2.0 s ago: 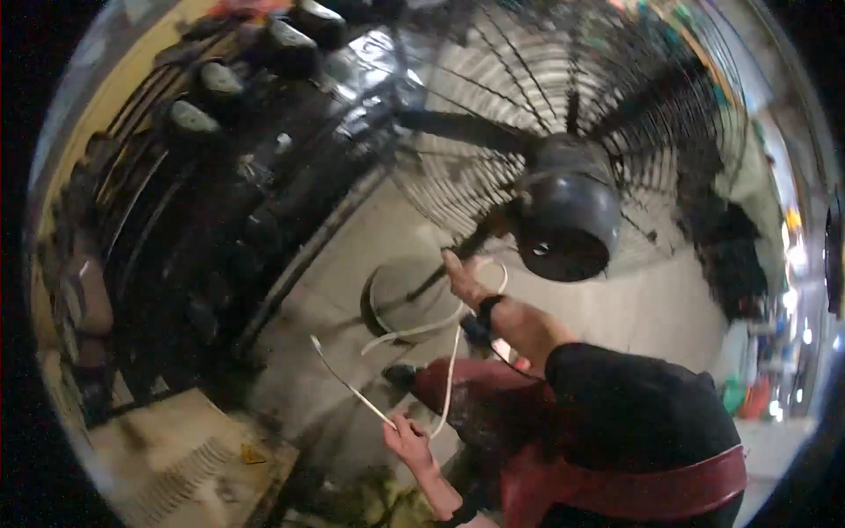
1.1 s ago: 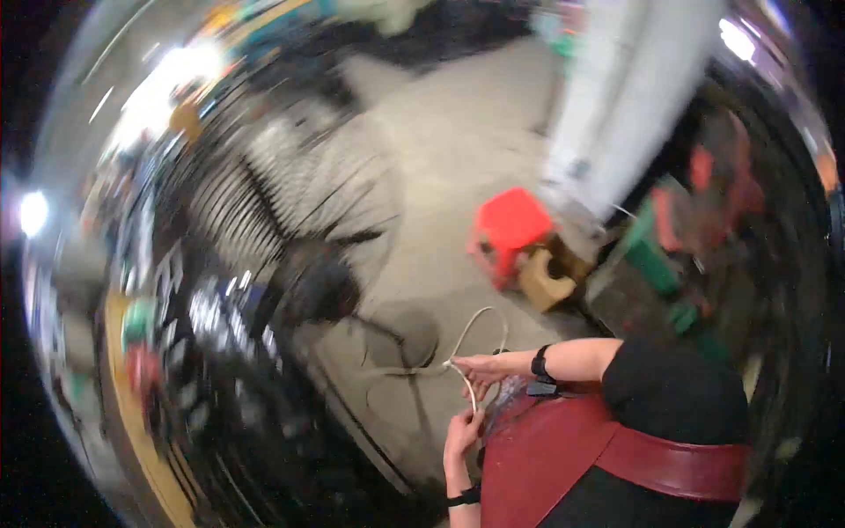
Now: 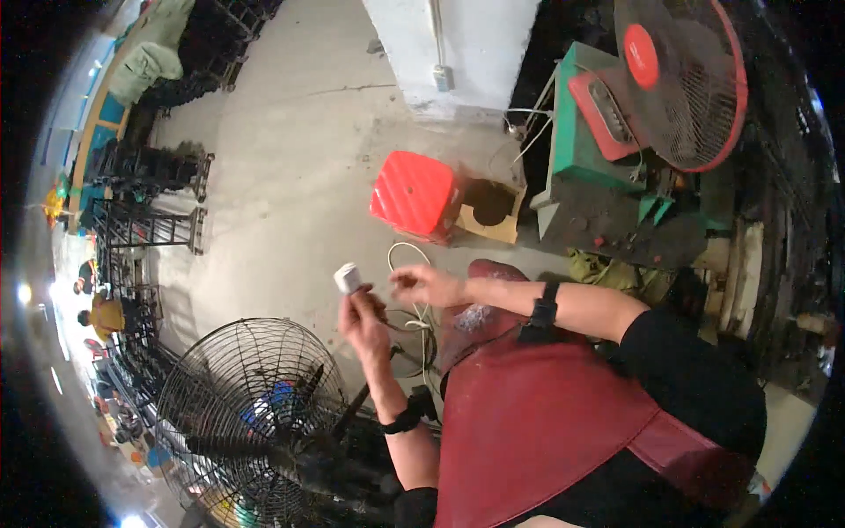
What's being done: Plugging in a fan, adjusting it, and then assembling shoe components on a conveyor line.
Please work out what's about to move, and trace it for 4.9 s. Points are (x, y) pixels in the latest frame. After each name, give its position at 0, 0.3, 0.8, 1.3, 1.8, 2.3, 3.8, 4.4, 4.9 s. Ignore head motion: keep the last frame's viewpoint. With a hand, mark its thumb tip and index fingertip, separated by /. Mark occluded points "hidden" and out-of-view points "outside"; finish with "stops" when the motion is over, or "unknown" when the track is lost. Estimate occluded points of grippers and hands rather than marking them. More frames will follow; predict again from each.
white power cord with plug: (412, 297) (370, 240) (428, 217) (434, 203) (443, 219) (459, 233) (438, 194) (421, 204) (472, 314)
left hand: (357, 291)/(368, 288) (388, 252)/(391, 244) (422, 288)/(420, 297) (434, 256)/(436, 259) (441, 240)/(443, 246) (447, 266)/(448, 263) (443, 247)/(444, 247) (434, 245)/(431, 244) (439, 270)/(439, 273)
right hand: (396, 296)/(394, 290) (375, 237)/(379, 238) (436, 107)/(442, 112) (439, 92)/(441, 96) (425, 135)/(436, 144) (434, 127)/(433, 141) (438, 91)/(445, 94) (430, 90)/(439, 94) (443, 83)/(448, 72)

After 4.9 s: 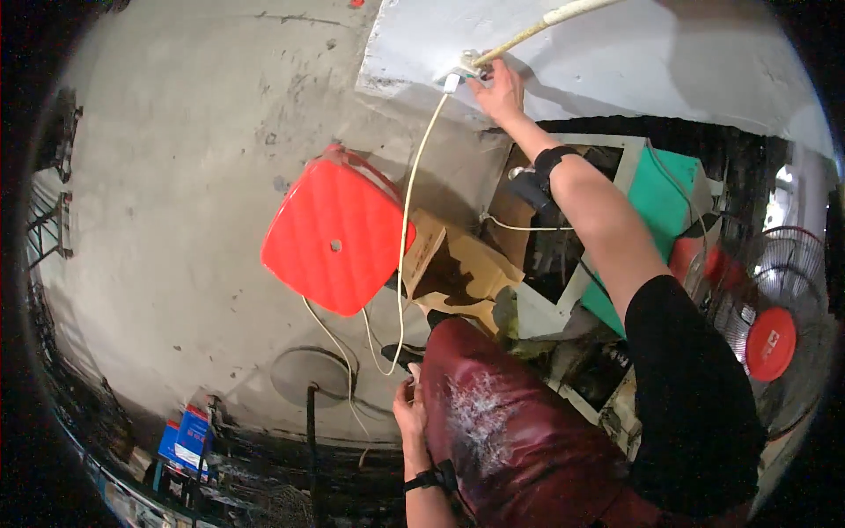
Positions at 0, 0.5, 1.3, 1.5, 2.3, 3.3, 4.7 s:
large black pedestal fan: (312, 475) (312, 475) (312, 475) (312, 475) (312, 475) (312, 475) outside
left hand: (420, 386)/(412, 379) (424, 379)/(418, 374) (412, 415)/(403, 408) (409, 439)/(402, 433) (310, 506)/(298, 507) outside outside
right hand: (471, 78)/(487, 62) (469, 78)/(483, 70) (447, 299)/(451, 298) (434, 339)/(431, 335) (523, 330)/(524, 328) (525, 360)/(527, 357) outside

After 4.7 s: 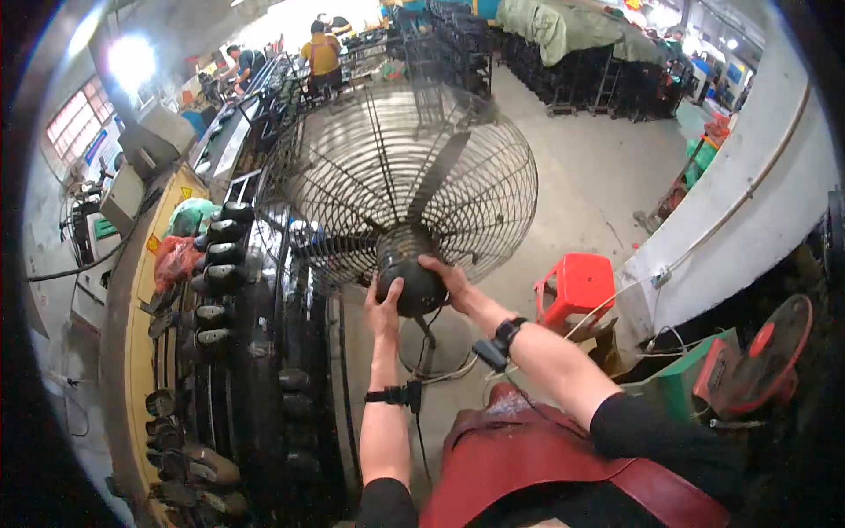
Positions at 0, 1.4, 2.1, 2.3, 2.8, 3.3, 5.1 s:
large black pedestal fan: (407, 244) (405, 250) (397, 257) (397, 257) (397, 257) (396, 259) (401, 241)
left hand: (398, 282)/(380, 275) (382, 293)/(392, 308) (393, 314)/(391, 309) (401, 315)/(395, 307) (396, 312)/(390, 305) (399, 302)/(405, 308) (410, 344)/(404, 333)
right hand: (423, 260)/(419, 269) (420, 264)/(418, 270) (482, 287)/(479, 298) (531, 345)/(533, 352) (531, 405)/(539, 408) (506, 384)/(511, 382) (545, 472)/(544, 476)

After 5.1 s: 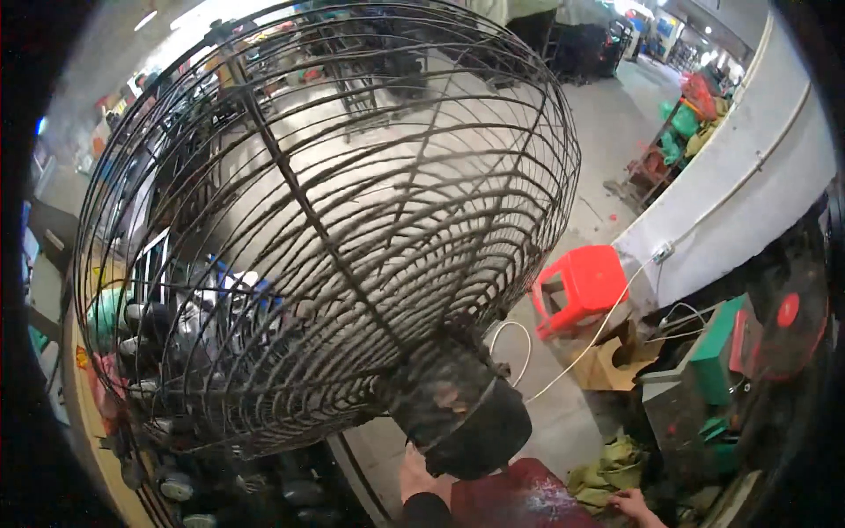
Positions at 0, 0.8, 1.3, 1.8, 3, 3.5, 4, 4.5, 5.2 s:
large black pedestal fan: (436, 370) (460, 382) (456, 371) (440, 373) stops
left hand: (454, 460)/(435, 441) (433, 465)/(421, 449) (426, 460)/(416, 446) (403, 453)/(405, 454) (500, 448)/(501, 452) (492, 436)/(496, 439) (533, 424)/(542, 423) (544, 440)/(548, 439) (393, 457)/(401, 446)
right hand: (612, 498)/(611, 499) (598, 499)/(601, 501) (595, 503)/(598, 500) (613, 476)/(613, 482) (645, 377)/(644, 381) (620, 344)/(625, 344) (555, 222)/(555, 227) (556, 238)/(556, 244) (580, 319)/(579, 320)

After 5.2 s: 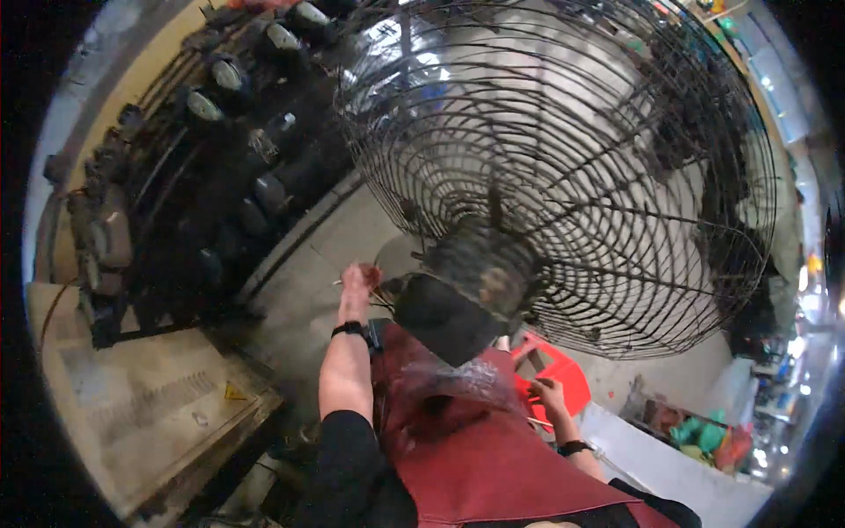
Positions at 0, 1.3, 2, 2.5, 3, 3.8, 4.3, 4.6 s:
large black pedestal fan: (482, 257) (503, 279) (488, 265) (427, 238) (351, 198) hidden hidden hidden
left hand: (354, 262)/(366, 265) (435, 278)/(434, 273) (393, 320)/(388, 301) (404, 307)/(401, 299) (373, 356)/(371, 363) (630, 284)/(627, 284) (656, 198)/(653, 200) (702, 125)/(702, 127)
right hand: (532, 381)/(530, 381) (484, 457)/(489, 458) (485, 451)/(489, 454) (501, 452)/(500, 452) (565, 376)/(559, 378) (601, 410)/(595, 410) (630, 327)/(623, 328) (690, 235)/(688, 236)

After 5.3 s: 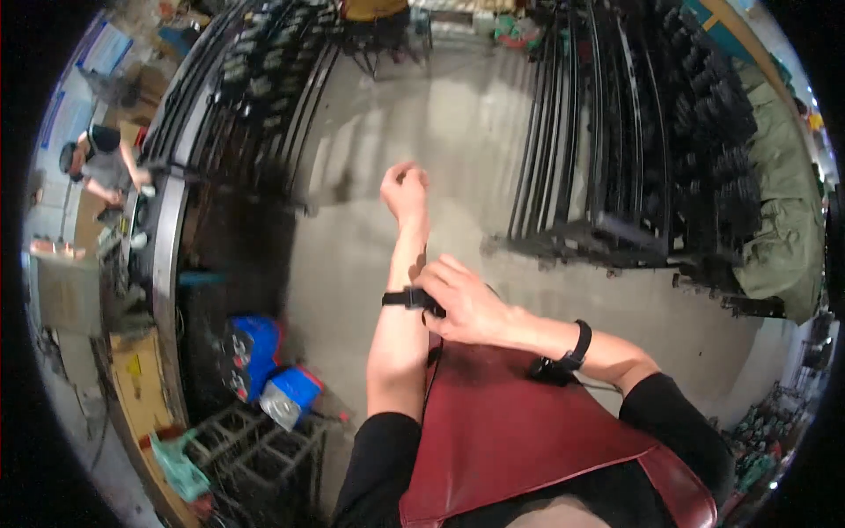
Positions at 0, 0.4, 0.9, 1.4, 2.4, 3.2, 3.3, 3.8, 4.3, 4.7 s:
left hand: (412, 165)/(411, 159) (383, 68)/(382, 65) (431, 0)/outside outside outside outside outside outside (459, 6)/(455, 12) (449, 34)/(450, 35)
right hand: (431, 310)/(420, 282) (357, 127)/(355, 112) (392, 5)/(398, 0) outside outside outside outside outside outside outside

